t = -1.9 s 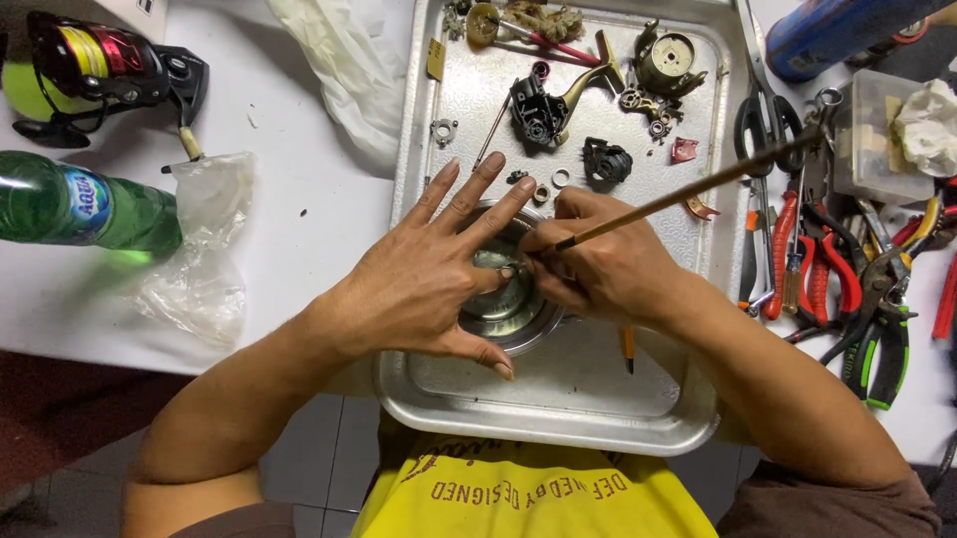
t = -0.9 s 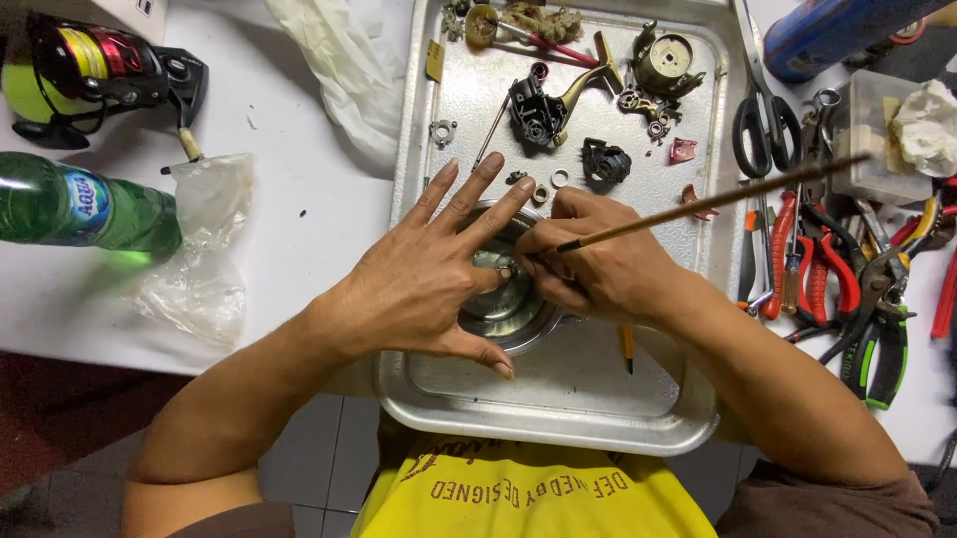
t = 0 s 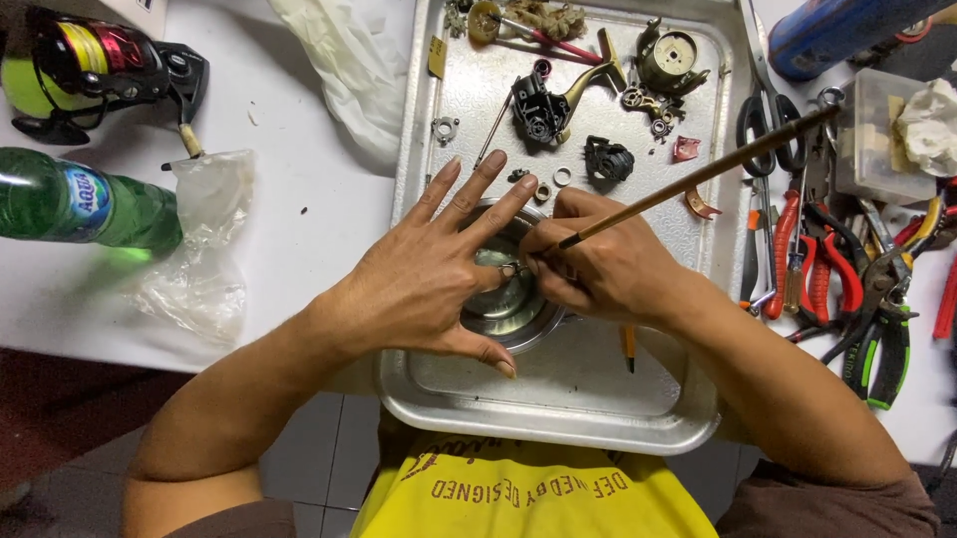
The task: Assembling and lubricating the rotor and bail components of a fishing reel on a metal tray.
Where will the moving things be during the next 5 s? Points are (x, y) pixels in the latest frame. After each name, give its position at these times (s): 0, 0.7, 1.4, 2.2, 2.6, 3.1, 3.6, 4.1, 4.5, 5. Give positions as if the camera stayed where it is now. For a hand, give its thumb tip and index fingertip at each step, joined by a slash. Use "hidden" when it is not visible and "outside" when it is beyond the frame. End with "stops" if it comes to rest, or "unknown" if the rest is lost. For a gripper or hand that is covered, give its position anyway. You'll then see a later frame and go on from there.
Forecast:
long wooden-handled brush: (680, 185) (680, 186) (692, 202) (684, 184) (686, 181) (676, 184) (690, 172) (697, 196) (683, 184) (692, 176)

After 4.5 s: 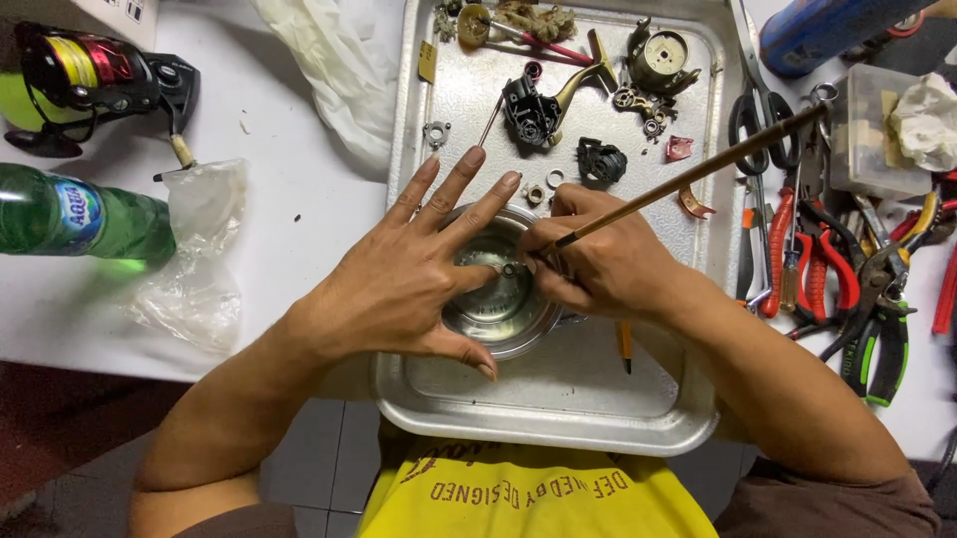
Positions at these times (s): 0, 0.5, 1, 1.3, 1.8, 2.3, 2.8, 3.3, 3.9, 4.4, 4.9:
long wooden-handled brush: (674, 184) (683, 176) (721, 180) (733, 194) (704, 207) (692, 205) (679, 220) (694, 204) (712, 179) (707, 201) (693, 220)
left hand: (499, 380)/(492, 275) (497, 376)/(493, 276) (497, 378)/(507, 267) (490, 367)/(487, 271) (497, 379)/(506, 266) (501, 376)/(499, 272) (505, 374)/(502, 271) (499, 377)/(507, 267) (499, 382)/(515, 247) (503, 403)/(487, 277) (509, 389)/(475, 291)

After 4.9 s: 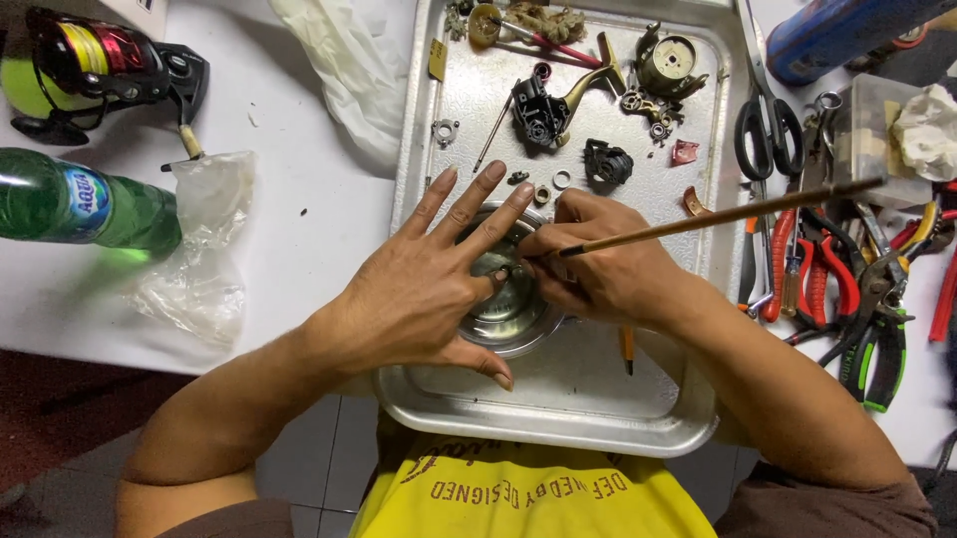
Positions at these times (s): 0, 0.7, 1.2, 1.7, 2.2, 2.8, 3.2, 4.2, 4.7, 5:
long wooden-handled brush: (700, 221) (711, 218) (698, 221) (696, 209) (691, 209) (687, 207) (685, 210) (689, 201) (707, 170) (721, 177)
left hand: (514, 385)/(480, 288) (516, 383)/(487, 283) (518, 384)/(488, 283) (517, 381)/(485, 283) (519, 382)/(488, 281) (516, 383)/(493, 278) (519, 381)/(493, 278) (516, 384)/(495, 276) (511, 386)/(506, 268) (506, 394)/(494, 286)
right hand: (530, 277)/(532, 256) (527, 272)/(531, 255) (525, 276)/(528, 256) (527, 269)/(531, 253) (531, 275)/(530, 257) (528, 273)/(532, 256) (528, 270)/(534, 256) (531, 273)/(536, 259) (536, 261)/(540, 252) (534, 258)/(537, 247)

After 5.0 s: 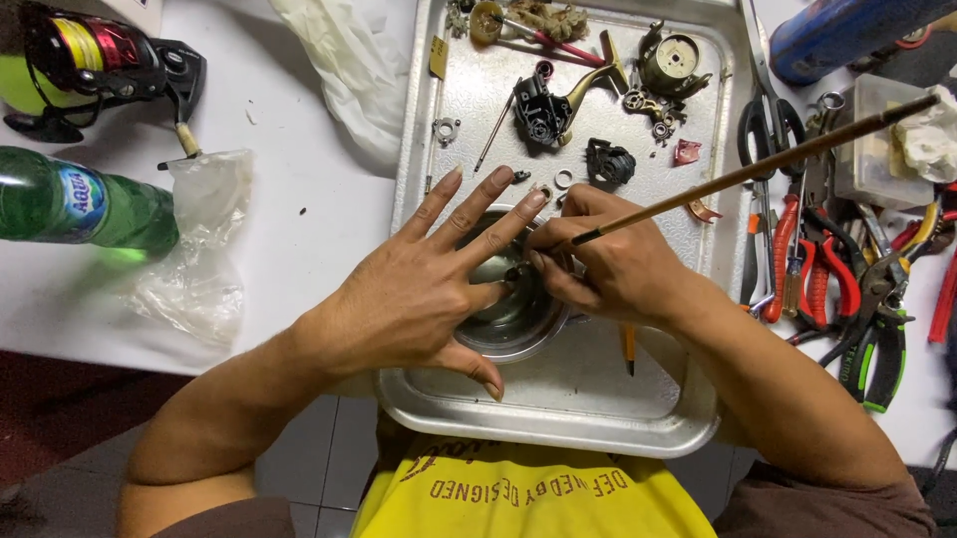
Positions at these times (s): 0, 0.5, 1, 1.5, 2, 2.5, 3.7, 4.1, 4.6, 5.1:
long wooden-handled brush: (725, 181) (700, 178) (731, 211) (704, 210) (705, 203) (700, 195) (680, 212) (680, 220) (689, 203) (685, 193)
right hand: (537, 261)/(539, 249) (536, 266)/(544, 261) (530, 276)/(538, 263) (531, 275)/(533, 259) (533, 270)/(539, 260) (532, 268)/(541, 257) (534, 280)/(540, 268) (534, 282)/(537, 269) (532, 273)/(541, 263) (533, 271)/(538, 262)

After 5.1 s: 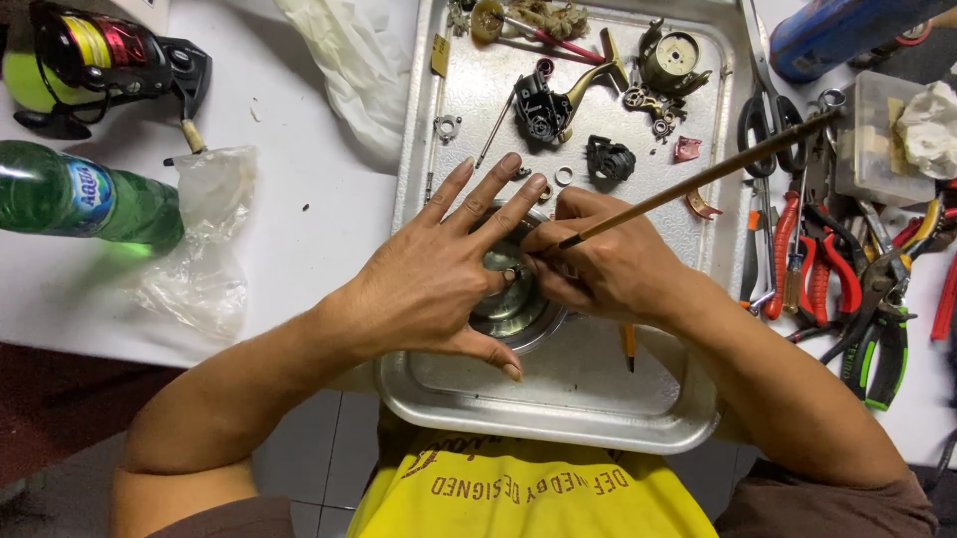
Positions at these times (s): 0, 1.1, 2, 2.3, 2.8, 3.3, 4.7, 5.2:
long wooden-handled brush: (683, 187) (681, 191) (695, 191) (690, 204) (685, 210) (689, 234) (696, 209) (695, 199)

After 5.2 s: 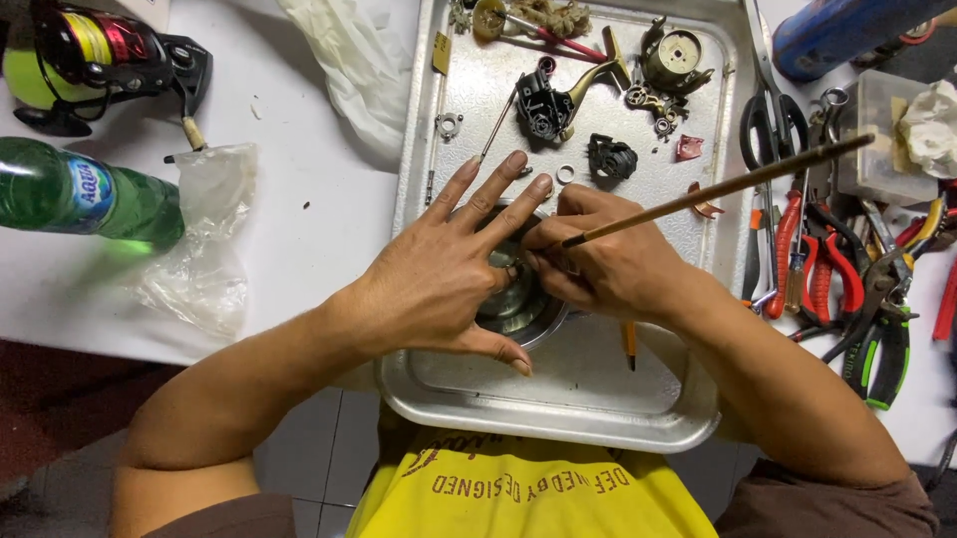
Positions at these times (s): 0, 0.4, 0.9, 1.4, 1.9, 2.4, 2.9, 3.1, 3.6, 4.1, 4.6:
long wooden-handled brush: (697, 197) (677, 181) (692, 193) (677, 231) (698, 213) (679, 192) (675, 186) (675, 181) (672, 175) (676, 201) (673, 208)

